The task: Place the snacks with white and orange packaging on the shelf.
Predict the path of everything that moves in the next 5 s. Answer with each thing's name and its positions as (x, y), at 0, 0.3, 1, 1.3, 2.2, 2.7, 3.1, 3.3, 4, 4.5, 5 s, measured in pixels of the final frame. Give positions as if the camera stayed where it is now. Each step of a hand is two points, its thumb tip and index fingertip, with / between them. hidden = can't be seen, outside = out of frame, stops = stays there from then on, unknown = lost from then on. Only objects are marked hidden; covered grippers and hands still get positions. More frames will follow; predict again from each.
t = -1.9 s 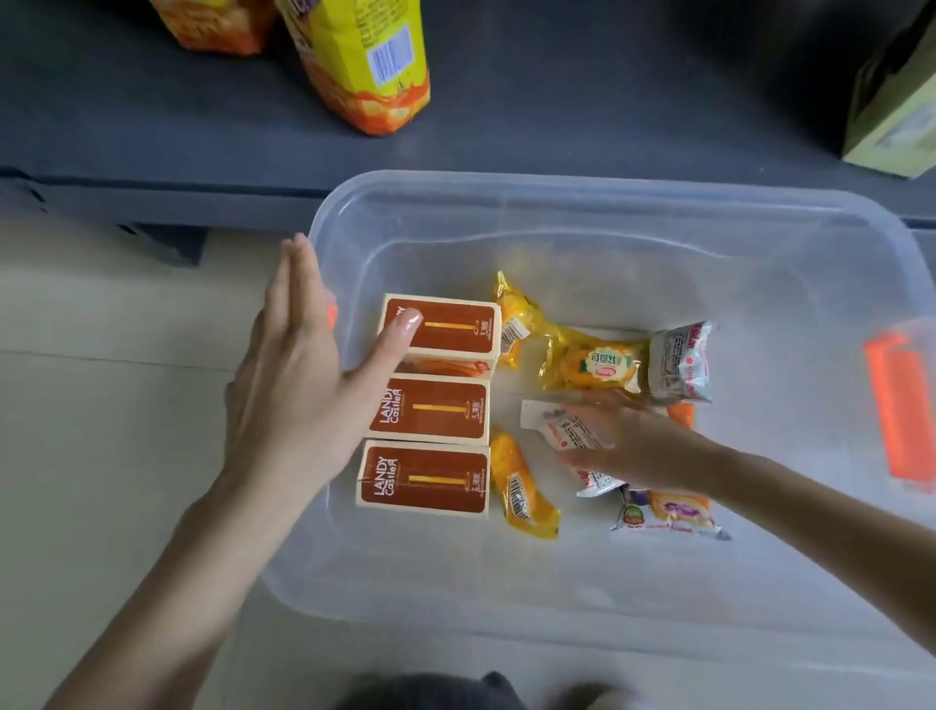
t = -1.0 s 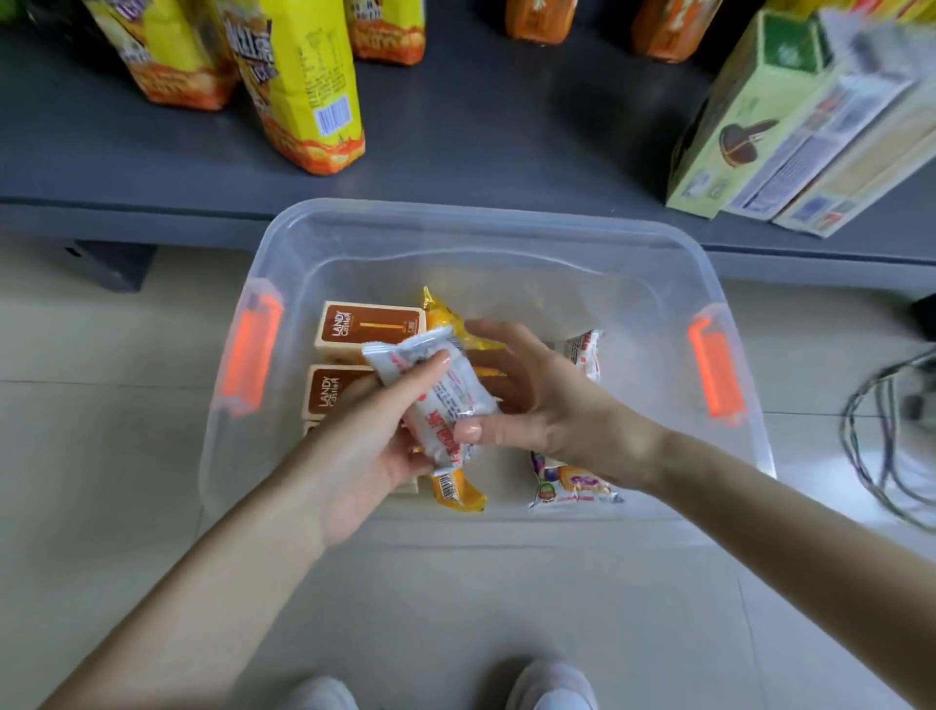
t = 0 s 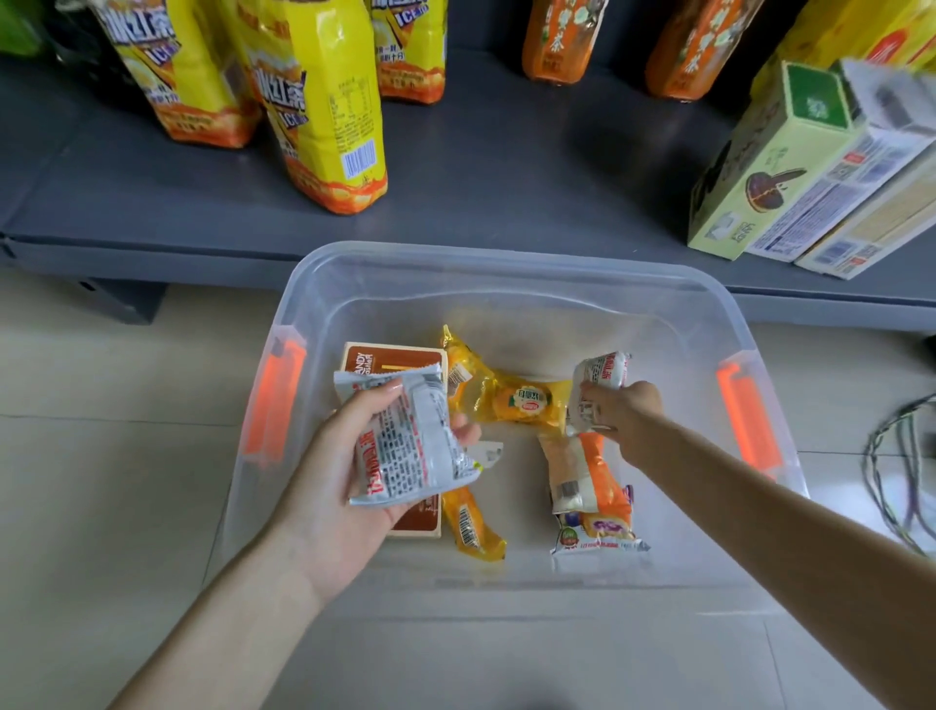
white and orange snack packet with dark top band: (407, 436) (416, 320) hidden hidden hidden hidden hidden hidden hidden hidden hidden
white and orange snack packet with dark top band: (598, 389) (644, 313) hidden hidden hidden hidden hidden hidden hidden hidden hidden
left hand: (407, 386)/(445, 381) (420, 255)/(476, 233) unknown
right hand: (582, 387)/(598, 393) (630, 299)/(586, 315) unknown

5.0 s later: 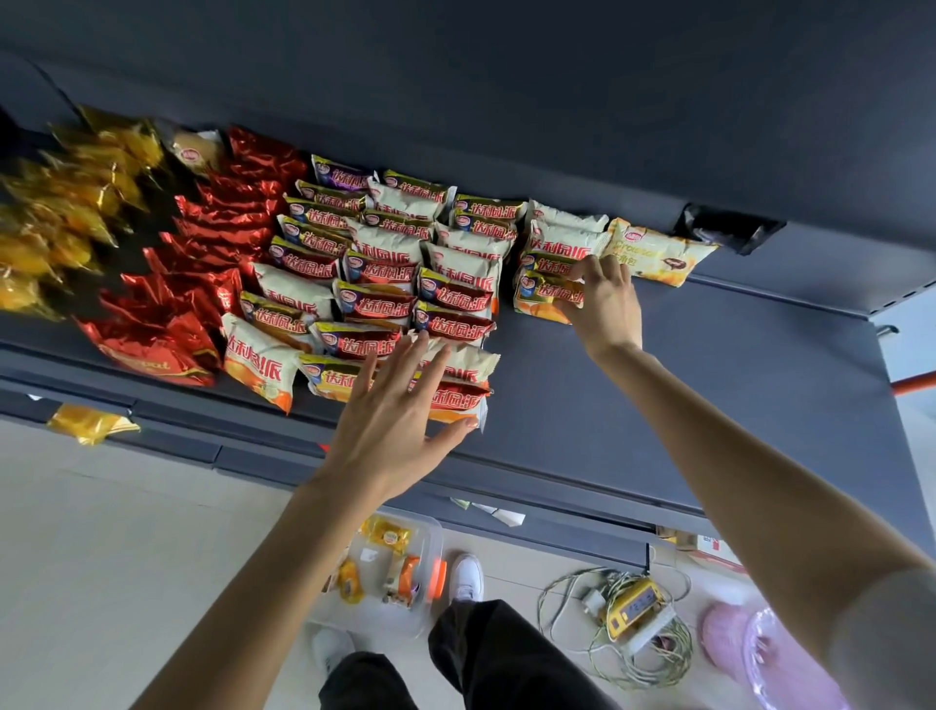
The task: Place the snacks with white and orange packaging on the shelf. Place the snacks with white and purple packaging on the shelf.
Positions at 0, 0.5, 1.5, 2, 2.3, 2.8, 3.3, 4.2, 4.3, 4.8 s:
cream and orange snack packet with red lettering: (401, 575) (401, 575) (401, 575) (401, 575) (401, 575) (398, 574) (401, 573) (347, 568) (346, 569) (312, 578)
white and purple snack packet: (393, 600) (393, 600) (393, 600) (393, 600) (393, 600) (393, 600) (393, 600) (393, 600) (393, 600) (394, 581)
left hand: (475, 414)/(443, 341) (447, 409)/(421, 335) (188, 674)/(218, 558) (206, 676)/(198, 626) (248, 646)/(233, 609) (303, 552)/(285, 528) (305, 550)/(285, 527) (353, 589)/(342, 551) (353, 592)/(346, 556) (302, 567)/(308, 565)
right hand: (559, 300)/(577, 276) (559, 306)/(577, 275) (326, 636)/(381, 558) (326, 659)/(362, 622) (349, 624)/(375, 603) (386, 577)/(406, 572) (381, 578)/(402, 571) (367, 559)/(352, 564) (371, 560)/(352, 571) (403, 587)/(409, 585)

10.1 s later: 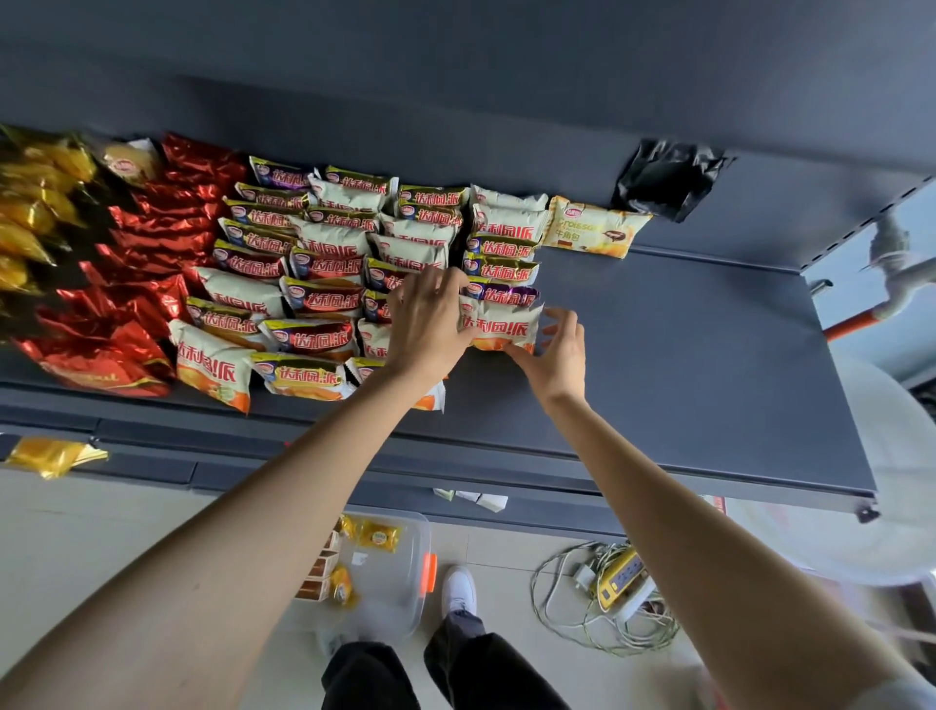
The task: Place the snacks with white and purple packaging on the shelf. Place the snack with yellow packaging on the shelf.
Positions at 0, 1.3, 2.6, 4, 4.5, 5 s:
left hand: (474, 327)/(456, 286) (178, 577)/(189, 492) (247, 596)/(229, 582) (287, 547)/(278, 528) (342, 562)/(350, 563) (323, 551)/(324, 561)
right hand: (503, 343)/(544, 312) (318, 583)/(396, 507) (324, 613)/(346, 597) (339, 586)/(338, 586) stops

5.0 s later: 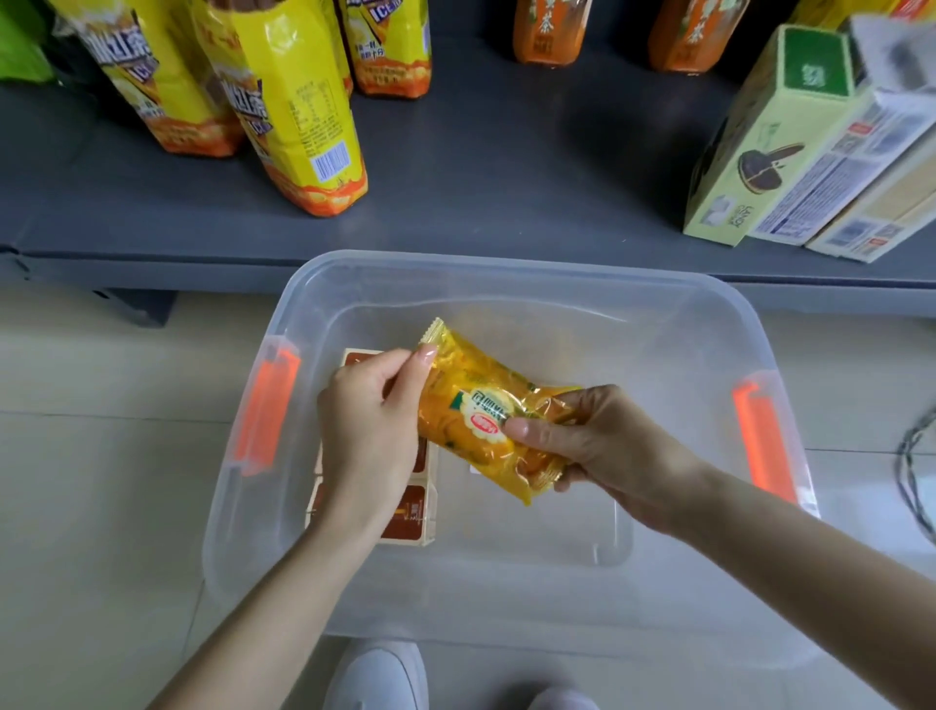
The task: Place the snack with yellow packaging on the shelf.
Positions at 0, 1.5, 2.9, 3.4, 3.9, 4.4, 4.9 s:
yellow bread packet: (486, 413) (380, 389) hidden hidden hidden hidden hidden
left hand: (428, 334)/(426, 389) (376, 370)/(396, 345) unknown
right hand: (508, 442)/(502, 441) (520, 463)/(540, 415) unknown

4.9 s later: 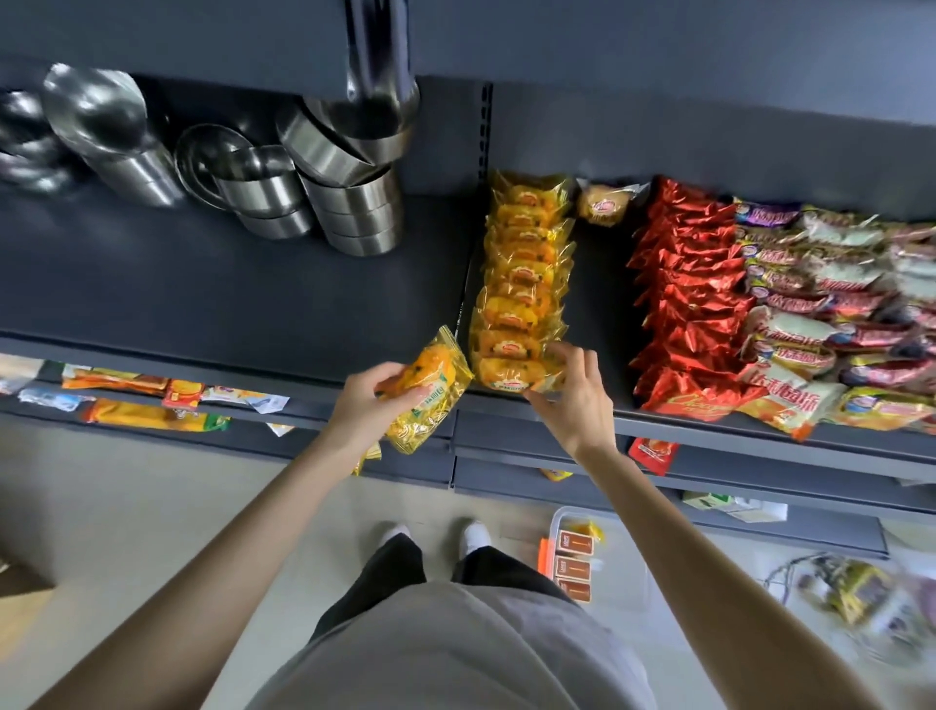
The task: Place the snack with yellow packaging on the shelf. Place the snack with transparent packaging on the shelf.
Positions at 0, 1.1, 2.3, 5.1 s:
yellow bread packet: (427, 389) (417, 364) (500, 276) (483, 268)
left hand: (431, 388)/(422, 374) (419, 359)/(413, 347) (478, 266)/(467, 245) (486, 254)/(472, 241)
right hand: (526, 391)/(550, 347) (536, 408)/(565, 353) (522, 284)/(533, 241) (610, 198)/(615, 188)

